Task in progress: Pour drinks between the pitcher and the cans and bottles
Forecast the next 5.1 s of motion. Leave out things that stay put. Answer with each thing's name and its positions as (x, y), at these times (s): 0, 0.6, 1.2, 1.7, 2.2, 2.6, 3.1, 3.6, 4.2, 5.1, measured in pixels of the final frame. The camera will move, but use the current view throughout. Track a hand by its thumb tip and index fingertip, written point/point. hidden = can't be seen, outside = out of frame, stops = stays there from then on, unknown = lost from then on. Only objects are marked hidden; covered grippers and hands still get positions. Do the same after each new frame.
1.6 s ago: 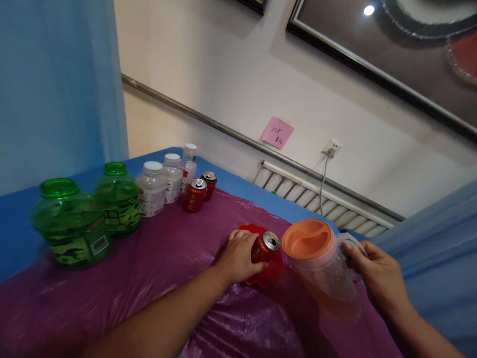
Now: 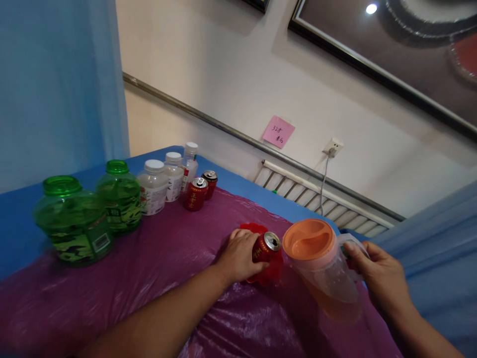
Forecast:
clear pitcher with orange lid: (323, 268) (322, 268) (322, 269) (322, 269) (322, 269) (320, 267) (324, 267) (325, 265) (323, 255) (345, 267)
red drink can: (266, 249) (265, 249) (266, 249) (266, 249) (266, 249) (266, 248) (268, 246) (270, 245) (271, 239) (280, 241)
left hand: (267, 268)/(262, 245) (267, 268)/(262, 245) (267, 268)/(262, 246) (267, 268)/(263, 246) (267, 268)/(263, 246) (267, 267)/(262, 244) (265, 264)/(262, 244) (265, 264)/(263, 239) (264, 253)/(261, 231) (268, 252)/(263, 227)
right hand: (344, 245)/(353, 262) (343, 244)/(352, 262) (343, 245)/(352, 262) (343, 245)/(352, 262) (343, 245)/(353, 263) (340, 244)/(349, 262) (340, 240)/(350, 260) (340, 240)/(351, 261) (356, 252)/(351, 266) (367, 314)/(386, 311)

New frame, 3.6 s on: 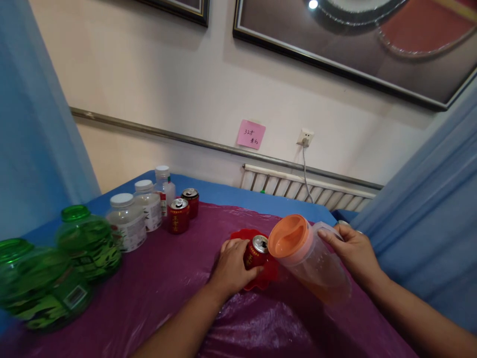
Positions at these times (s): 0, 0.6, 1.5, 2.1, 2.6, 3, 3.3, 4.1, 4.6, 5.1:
clear pitcher with orange lid: (309, 259) (310, 247) (331, 255) stops
red drink can: (256, 253) (253, 246) (254, 247) (256, 251) (265, 255) (318, 288) (378, 283) (369, 254) (379, 263) (379, 263)
left hand: (260, 270)/(254, 246) (257, 260)/(251, 239) (260, 258)/(251, 234) (261, 262)/(254, 238) (266, 274)/(262, 238) (262, 262)/(260, 233) (258, 247)/(255, 234) (255, 245)/(253, 236) (254, 246)/(255, 237) (244, 240)/(243, 230)
right hand: (319, 230)/(334, 246) (339, 236)/(339, 250) (357, 293)/(372, 285) (272, 282)/(280, 253) (260, 264)/(271, 239) (307, 304)/(317, 269) (369, 280)/(381, 275) (361, 249)/(374, 252) (314, 349)/(307, 319) outside

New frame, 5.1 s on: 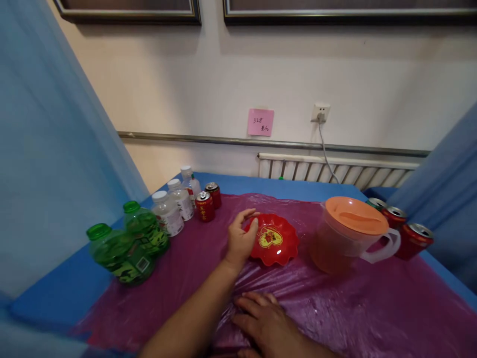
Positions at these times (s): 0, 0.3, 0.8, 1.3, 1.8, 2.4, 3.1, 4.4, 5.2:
red drink can: (205, 206) (205, 206) (205, 206) (203, 203) (228, 209) (272, 221) (279, 231) (261, 219) (261, 217)
left hand: (256, 220)/(255, 211) (251, 205)/(247, 200) (240, 208)/(234, 202) (213, 210)/(200, 202) unknown
right hand: outside/(227, 321) outside/(227, 322) outside/(227, 315) (274, 330)/(260, 309) (297, 326)/(283, 313) (290, 257)/(293, 231) (273, 237)/(285, 216) (334, 297)/(327, 302) (335, 297)/(327, 300)

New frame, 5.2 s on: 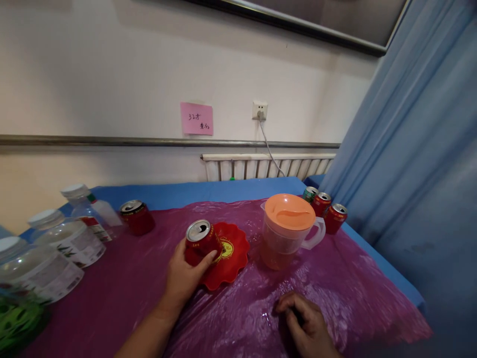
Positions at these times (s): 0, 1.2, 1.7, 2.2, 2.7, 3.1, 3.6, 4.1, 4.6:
clear pitcher with orange lid: (285, 232) (285, 232) (287, 234) (278, 234) (272, 235) (267, 237) stops
red drink can: (202, 244) (201, 243) (206, 246) (210, 246) (215, 251) (217, 251) stops
left hand: (214, 249)/(200, 236) (212, 249)/(197, 236) (213, 254)/(200, 235) (214, 259)/(203, 237) (218, 267)/(209, 242) (219, 272)/(210, 245) (219, 273)/(211, 247) stops
right hand: (287, 310)/(280, 318) (314, 283)/(307, 284) (315, 225)/(312, 236) (297, 212)/(303, 223) (279, 208)/(293, 218) (268, 210)/(285, 219) (261, 211)/(282, 218) stops

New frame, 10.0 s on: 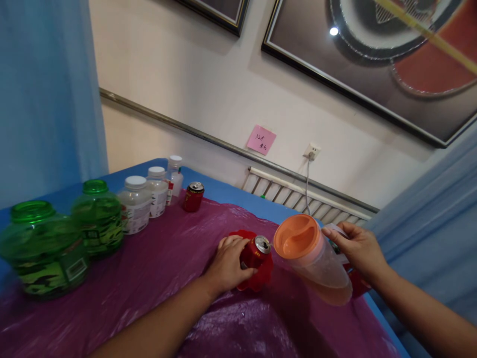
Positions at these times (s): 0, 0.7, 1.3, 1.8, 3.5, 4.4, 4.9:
clear pitcher with orange lid: (312, 259) (311, 257) (311, 258) (310, 258) (318, 264) (329, 259) (329, 259)
left hand: (254, 273)/(254, 246) (253, 271)/(253, 245) (251, 271)/(251, 243) (253, 273)/(252, 245) (254, 257)/(252, 235) (253, 262)/(251, 237) (260, 274)/(259, 242)
right hand: (323, 229)/(335, 243) (321, 229)/(336, 243) (321, 228)/(337, 242) (320, 228)/(337, 244) (353, 263)/(345, 277) (323, 314)/(325, 309) (267, 293)/(285, 260)

